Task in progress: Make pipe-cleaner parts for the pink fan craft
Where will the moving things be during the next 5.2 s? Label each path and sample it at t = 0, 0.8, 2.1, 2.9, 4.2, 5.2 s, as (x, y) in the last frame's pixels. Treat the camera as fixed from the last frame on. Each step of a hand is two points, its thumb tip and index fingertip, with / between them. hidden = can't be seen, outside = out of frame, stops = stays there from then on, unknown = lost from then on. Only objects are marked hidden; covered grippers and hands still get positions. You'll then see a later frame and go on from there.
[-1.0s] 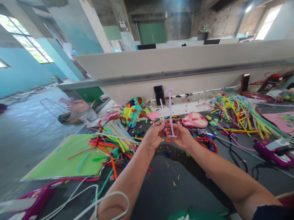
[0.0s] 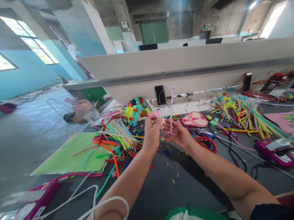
lavender pipe cleaner on thin wire frame: (171, 112) (170, 116) (160, 118) (163, 122) (161, 119) (165, 117)
left hand: (163, 118)/(160, 117) (164, 129)/(159, 121) (170, 134)/(169, 133) (171, 137)/(171, 135) (170, 132)/(169, 131) (176, 135)/(176, 128)
right hand: (177, 120)/(168, 121) (173, 128)/(165, 122) (182, 116)/(180, 114) (176, 126)/(172, 128) (171, 123)/(171, 125) (168, 127)/(166, 124)

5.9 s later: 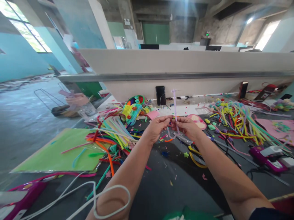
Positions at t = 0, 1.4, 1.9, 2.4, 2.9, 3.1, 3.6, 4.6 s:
lavender pipe cleaner on thin wire frame: (175, 114) (159, 118) (163, 120) (164, 121) (161, 124) (161, 124) (165, 125) (168, 116)
left hand: (172, 120)/(173, 118) (162, 122)/(162, 124) (166, 124)/(167, 125) (159, 114)/(165, 122) (162, 119)/(163, 122) (161, 117)/(161, 119) (161, 115)/(163, 118) (168, 123)/(168, 121)
right hand: (176, 123)/(174, 122) (171, 128)/(169, 128) (173, 125)/(172, 124) (173, 125)/(173, 126) (169, 128)/(166, 127) (168, 130)/(164, 129) (163, 139)/(166, 129) (169, 130)/(170, 124)

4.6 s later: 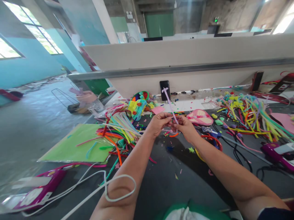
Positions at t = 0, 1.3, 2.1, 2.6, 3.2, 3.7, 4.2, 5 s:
left hand: (172, 118)/(172, 116) (167, 114)/(166, 118) (167, 113)/(166, 119) (167, 113)/(167, 117) (169, 115)/(169, 118) (170, 116)/(172, 115) (175, 119)/(176, 119) (168, 114)/(169, 116)
right hand: (173, 125)/(175, 119) (172, 127)/(174, 120) (172, 129)/(173, 122) (172, 127)/(173, 120) (171, 127)/(171, 122) (172, 126)/(173, 122) (172, 126)/(174, 122) (173, 125)/(171, 126)

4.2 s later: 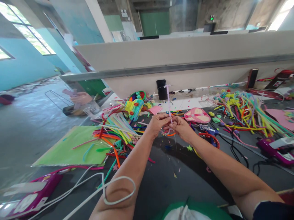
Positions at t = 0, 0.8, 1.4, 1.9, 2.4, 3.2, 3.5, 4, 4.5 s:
lavender pipe cleaner on thin wire frame: (170, 109) (167, 108) (167, 110) (166, 107) (167, 105) (158, 112) (157, 113) (163, 107) (167, 105)
left hand: (172, 119)/(173, 118) (165, 113)/(166, 116) (164, 113)/(165, 117) (167, 116)/(166, 117) (169, 116)/(168, 116) (136, 102)/(142, 103) (135, 102)/(138, 104) (141, 102)/(149, 103) (161, 110)/(163, 112)
right hand: (169, 125)/(171, 122) (170, 124)/(168, 125) (169, 127)/(168, 127) (175, 119)/(169, 121) (170, 124)/(167, 125) (165, 130)/(165, 132) (164, 132)/(164, 136) (168, 127)/(167, 128) (170, 125)/(169, 126)

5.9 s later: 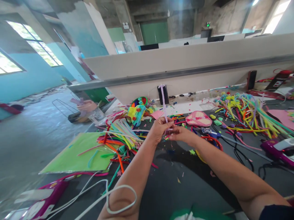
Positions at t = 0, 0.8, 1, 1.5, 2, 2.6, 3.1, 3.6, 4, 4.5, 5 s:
lavender pipe cleaner on thin wire frame: (164, 110) (174, 108) (174, 108) (173, 108) (169, 106) (170, 109) (173, 107) (172, 108) (168, 107) (166, 107) (163, 114)
left hand: (175, 123)/(173, 122) (182, 128)/(179, 128) (181, 128)/(180, 128) (181, 128)/(180, 128) (179, 127)/(178, 125) (180, 128)/(179, 125) (179, 126)/(177, 122) (178, 124)/(177, 122) (175, 123)/(176, 120) (175, 122)/(176, 119) (146, 108)/(147, 106)
right hand: (170, 138)/(167, 135) (185, 116)/(184, 115) (185, 116)/(184, 116) (186, 117)/(186, 118) (185, 117)/(183, 115) (182, 117)/(179, 115) (184, 116)/(183, 112) (184, 116)/(182, 113) (184, 116)/(182, 113) (172, 127)/(172, 122) (170, 129)/(171, 130)

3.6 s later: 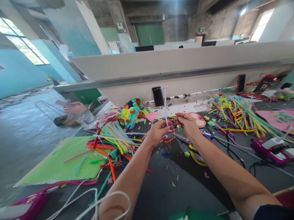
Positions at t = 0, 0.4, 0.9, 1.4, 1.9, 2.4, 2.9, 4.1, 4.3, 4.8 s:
lavender pipe cleaner on thin wire frame: (166, 110) (162, 110) (159, 109) (157, 116) (146, 128) (147, 131) (159, 117) (166, 110) stops
left hand: (172, 127)/(171, 124) (169, 125)/(170, 123) (169, 124)/(170, 121) (138, 111)/(140, 108) (130, 110)/(132, 113) (131, 112)/(130, 115) (145, 112)/(149, 113) (170, 125)/(169, 125) (171, 128)/(168, 126) (169, 129)/(169, 124)
right hand: (178, 118)/(176, 115) (178, 118)/(176, 115) (166, 130)/(166, 125) (164, 132)/(165, 133) (156, 142)/(158, 144) (156, 145)/(158, 147) (163, 134)/(164, 135) (176, 120)/(175, 118) (175, 121)/(174, 120) (172, 125)/(172, 121)

